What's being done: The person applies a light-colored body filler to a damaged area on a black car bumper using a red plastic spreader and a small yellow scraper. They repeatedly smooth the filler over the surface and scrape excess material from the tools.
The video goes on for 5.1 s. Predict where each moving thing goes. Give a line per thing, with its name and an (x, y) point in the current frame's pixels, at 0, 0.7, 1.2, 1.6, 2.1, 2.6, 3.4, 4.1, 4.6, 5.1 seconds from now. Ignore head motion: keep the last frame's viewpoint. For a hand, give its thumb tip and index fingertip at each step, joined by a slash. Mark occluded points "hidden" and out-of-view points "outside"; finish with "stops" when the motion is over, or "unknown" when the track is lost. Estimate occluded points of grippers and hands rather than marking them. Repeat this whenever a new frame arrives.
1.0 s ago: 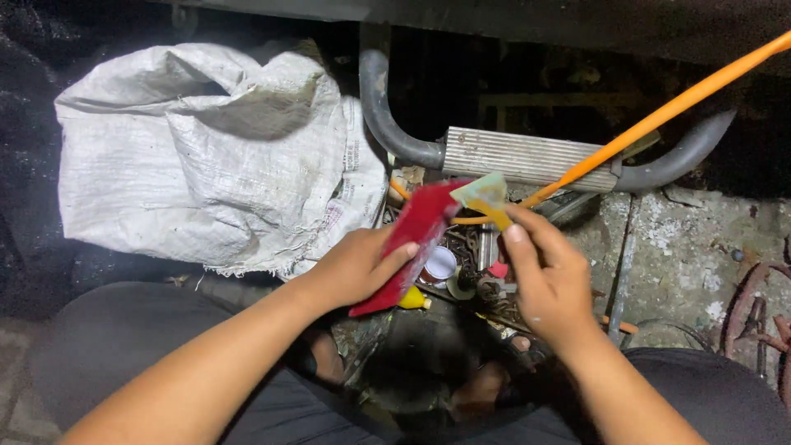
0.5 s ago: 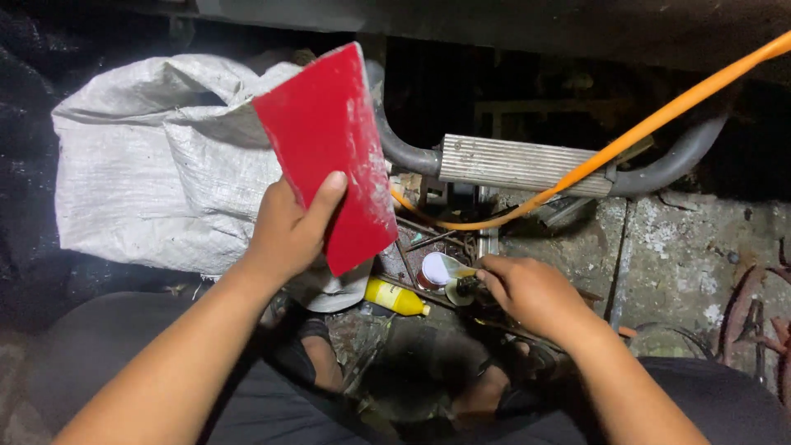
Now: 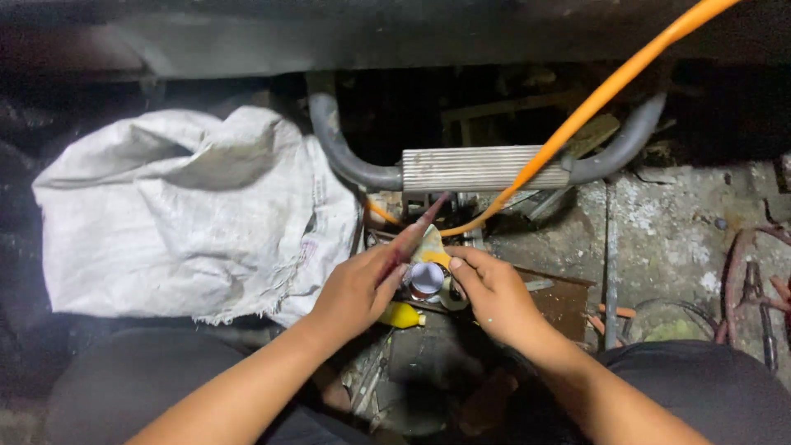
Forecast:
red plastic spreader: (414, 235) (399, 227) (388, 213) (412, 248) (419, 242) (365, 181) (375, 173) (384, 177) stops
small yellow scraper: (434, 251) (452, 272) (460, 262) (450, 243) (469, 250) (546, 85) outside outside outside outside
left hand: (404, 265)/(418, 218) (399, 225)/(403, 229) (397, 230)/(408, 234) (413, 258)/(426, 265) (418, 248)/(433, 253) (369, 194)/(379, 203) (376, 176)/(386, 185) (386, 180)/(391, 202) (392, 177)/(398, 197) (393, 179)/(399, 202)
right hand: (457, 260)/(442, 252) (469, 300)/(460, 272) (477, 292)/(473, 263) (467, 269)/(460, 241) (478, 261)/(474, 255) (553, 135)/(561, 76) outside outside outside outside

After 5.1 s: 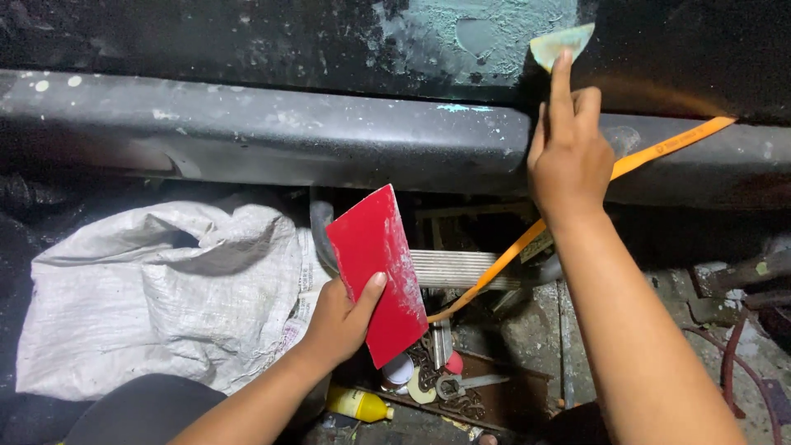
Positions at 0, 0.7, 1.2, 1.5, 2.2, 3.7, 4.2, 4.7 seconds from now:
red plastic spreader: (377, 274) (367, 269) (397, 299) (407, 309) (406, 321) (395, 296) (405, 275) (397, 270)
small yellow scraper: (562, 52) (436, 316) (435, 318) (438, 309) (438, 301) (516, 119) (435, 270) (418, 259)
left hand: (384, 279)/(386, 297) (370, 280)/(373, 301) (403, 315)/(398, 340) (411, 324)/(412, 348) (398, 297)/(409, 298) (383, 273)/(394, 275) (397, 278)/(388, 263) (391, 276)/(366, 275)
right hand: (548, 109)/(564, 55) (454, 331)/(450, 326) (445, 322)/(439, 327) (448, 315)/(443, 321) (456, 320)/(445, 297) (525, 168)/(528, 127) (458, 293)/(450, 285) (429, 285)/(432, 257)

